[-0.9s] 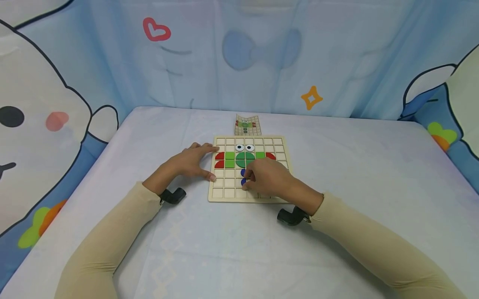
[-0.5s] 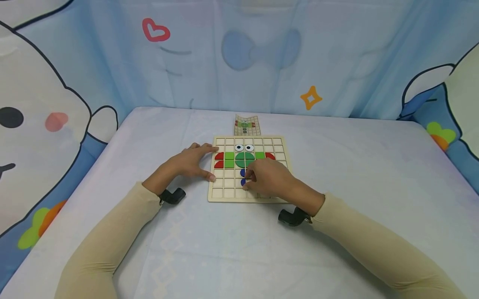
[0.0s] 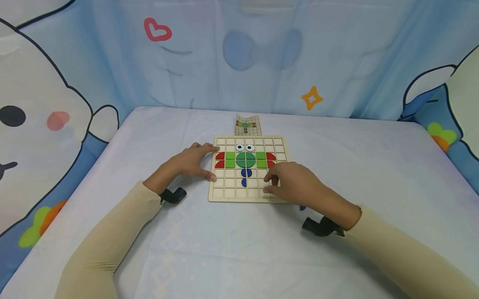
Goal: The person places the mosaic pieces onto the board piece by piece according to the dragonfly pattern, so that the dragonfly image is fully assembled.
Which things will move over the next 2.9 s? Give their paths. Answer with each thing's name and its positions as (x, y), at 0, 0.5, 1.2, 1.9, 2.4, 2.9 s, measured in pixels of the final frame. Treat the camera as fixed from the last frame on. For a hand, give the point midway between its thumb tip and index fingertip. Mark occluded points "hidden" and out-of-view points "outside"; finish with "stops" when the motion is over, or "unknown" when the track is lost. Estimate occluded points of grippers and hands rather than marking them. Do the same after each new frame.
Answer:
small blue mosaic piece: (302, 207) (302, 207) (303, 202) (305, 198) (274, 189) (252, 179)
right hand: (278, 187) (312, 202) (313, 204) (314, 201) (285, 192) (264, 182)

